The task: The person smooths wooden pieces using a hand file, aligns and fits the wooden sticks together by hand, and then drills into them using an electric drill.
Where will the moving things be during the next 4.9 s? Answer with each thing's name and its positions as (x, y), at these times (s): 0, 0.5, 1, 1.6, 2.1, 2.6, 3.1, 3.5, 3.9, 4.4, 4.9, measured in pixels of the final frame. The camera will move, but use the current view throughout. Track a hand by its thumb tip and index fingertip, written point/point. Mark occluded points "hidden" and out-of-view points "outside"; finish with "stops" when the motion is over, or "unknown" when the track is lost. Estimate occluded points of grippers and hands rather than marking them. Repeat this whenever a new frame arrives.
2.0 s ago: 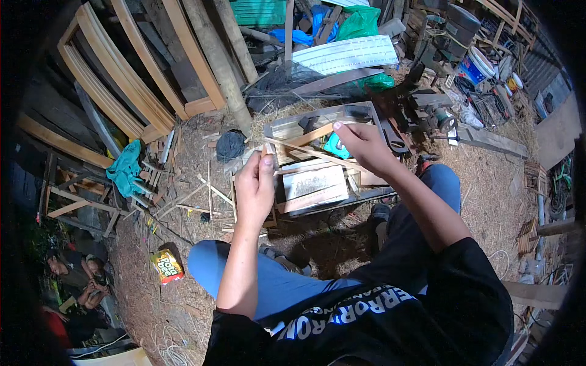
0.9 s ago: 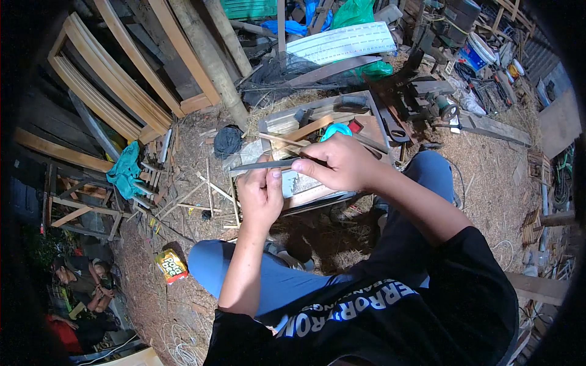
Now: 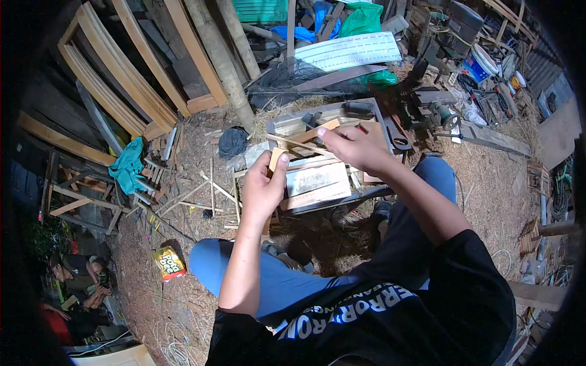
flat metal hand file: (319, 131) (294, 164) (292, 170) (332, 98) (353, 118) (358, 127) stops
short orange-brown wooden piece: (277, 159) (287, 161) (292, 170) (288, 166) (282, 152) (296, 154) (339, 146) (359, 141) (342, 140) (319, 152) (321, 154)
long thin pale wooden strip: (311, 160) (311, 160) (311, 160) (311, 160) (311, 160) (311, 160) (311, 160) (321, 163) (281, 152) (252, 164) (258, 162)
left hand: (284, 153)/(285, 163) (285, 159)/(291, 170) (299, 169)/(300, 172) (296, 163)/(286, 146) (282, 153)/(282, 145) (275, 139)/(266, 133) (274, 151)/(280, 150) (271, 168)/(276, 170) (296, 168)/(291, 155) (276, 170)/(273, 168) (269, 169)/(271, 165)
right hand: (317, 128)/(329, 152) (312, 164)/(328, 168) (312, 169)/(327, 171) (345, 108)/(344, 117) (360, 122)/(361, 117) (322, 176)/(322, 159) (351, 162)/(357, 149) (364, 166)/(364, 152) (343, 168)/(340, 178) (322, 178)/(320, 184) (324, 181)/(321, 190)

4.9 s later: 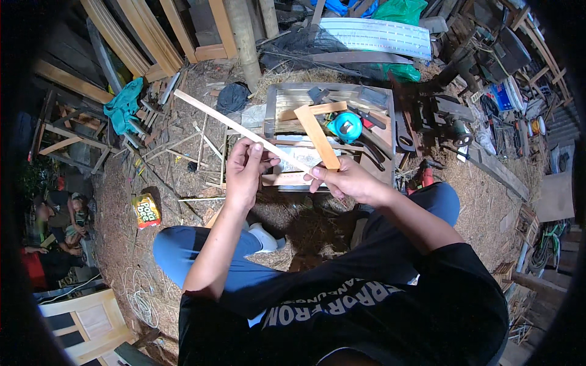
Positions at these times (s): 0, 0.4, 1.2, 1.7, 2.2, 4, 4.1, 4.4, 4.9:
short orange-brown wooden piece: (318, 137) (320, 142) (330, 145) (336, 149) (356, 118) (327, 108) (325, 106) (322, 109) (324, 125)
long thin pale wooden strip: (245, 133) (250, 129) (254, 135) (253, 144) (254, 153) (225, 83) (224, 80) (228, 84) (234, 86)
left hand: (257, 141)/(261, 136) (269, 141)/(270, 141) (273, 140)/(278, 129) (245, 131)/(254, 118) (257, 149)/(258, 140) (244, 115)/(239, 93) (244, 114)/(240, 92) (234, 111)/(236, 94) (234, 110)/(242, 98)
right hand: (313, 168)/(308, 176) (317, 170)/(313, 172) (322, 180)/(325, 175) (328, 188)/(336, 179) (355, 140)/(356, 129) (345, 110)/(336, 126) (346, 110)/(337, 126) (336, 122)/(333, 125) (341, 136)/(344, 124)

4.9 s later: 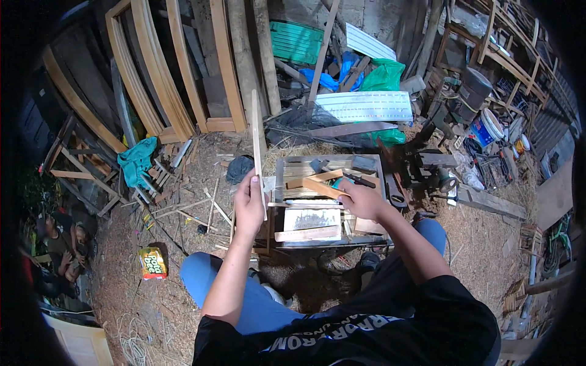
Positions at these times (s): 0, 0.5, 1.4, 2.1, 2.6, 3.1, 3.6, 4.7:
short orange-brown wooden piece: (325, 189) (322, 187) (310, 194) (312, 193) (322, 182) (322, 185) (322, 183) (314, 192)
long thin pale wooden strip: (258, 156) (254, 159) (265, 157) (275, 158) (269, 142) (261, 154) (249, 147) (222, 185)
left hand: (255, 175)/(260, 166) (258, 180)/(259, 175) (257, 174)/(268, 167) (268, 183)/(274, 166) (262, 178)/(264, 165) (259, 174)/(268, 164) (262, 176)/(268, 162) (267, 178)/(265, 169)
right hand: (339, 197)/(341, 187) (332, 198)/(335, 185) (324, 200)/(323, 184) (325, 199)/(324, 185) (335, 189)/(336, 175) (336, 192)/(335, 179) (337, 190)/(337, 176) (321, 201)/(323, 190)

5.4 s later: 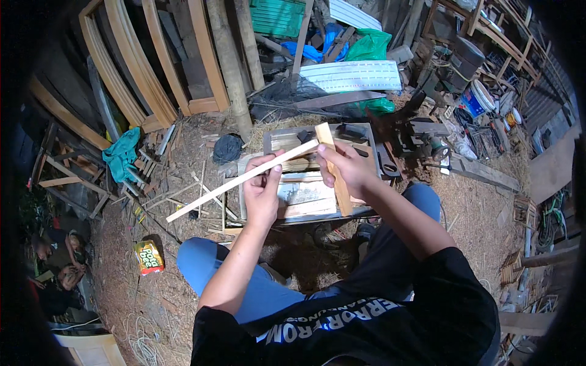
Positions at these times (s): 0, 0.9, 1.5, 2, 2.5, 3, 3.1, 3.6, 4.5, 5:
short orange-brown wooden piece: (334, 169) (334, 156) (310, 155) (308, 163) stops
long thin pale wooden strip: (244, 178) (269, 183) (267, 168) (274, 181) (274, 184) stops
left hand: (277, 163)/(272, 156) (287, 166)/(286, 166) (277, 153)/(277, 150) (284, 155)/(284, 156) (286, 155)/(286, 156) (286, 157)/(286, 157) (286, 157)/(286, 158) stops
right hand: (316, 151)/(315, 154) (318, 139)/(320, 142) (308, 156)/(310, 152) (306, 164)/(305, 150) (307, 164)/(308, 153) (307, 164)/(308, 154) (307, 164)/(308, 155) stops

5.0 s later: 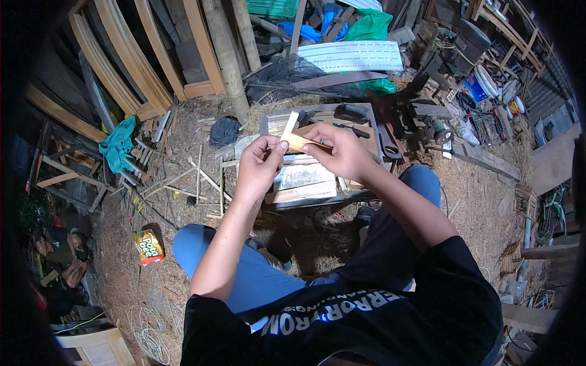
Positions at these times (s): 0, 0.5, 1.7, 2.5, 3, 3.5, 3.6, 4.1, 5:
short orange-brown wooden piece: (307, 145) (307, 147) (306, 161) stops
long thin pale wooden strip: (270, 169) (271, 171) (246, 158) stops
left hand: (284, 140)/(284, 144) (287, 144)/(288, 148) (296, 140)/(286, 137) (298, 142)/(287, 138) stops

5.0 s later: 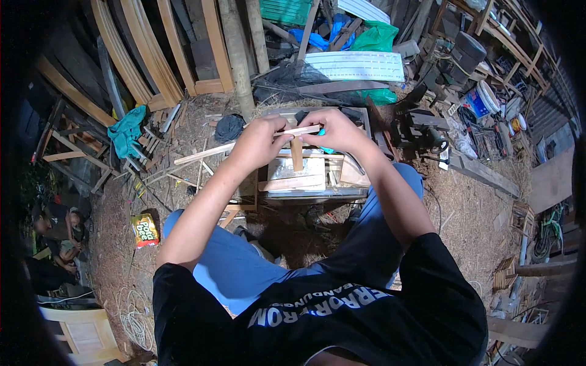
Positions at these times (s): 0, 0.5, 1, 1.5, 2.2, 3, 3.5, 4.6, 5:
short orange-brown wooden piece: (297, 154) (313, 151) (400, 148) (424, 162) (426, 153) (312, 145) (299, 153) stops
long thin pale wooden strip: (244, 144) (263, 132) (365, 117) (405, 139) (406, 132) (260, 134) (249, 141) stops
red electric drill: hidden hidden (435, 189) (404, 194) (418, 193) (438, 127) (389, 93) (336, 132) (324, 120)
left hand: (290, 135)/(282, 131) (314, 130)/(308, 123) (401, 128)/(401, 122) (425, 152)/(426, 149) (424, 141)/(424, 138) (304, 126)/(300, 119) (291, 136)/(287, 131) stops
right hand: (301, 138)/(300, 128) (325, 134)/(325, 128) (451, 137)/(447, 134) (402, 197)/(398, 204) (410, 190)/(414, 189) (438, 147)/(444, 131) (400, 120)/(405, 96) (330, 149)/(337, 136) (306, 146)/(325, 127)

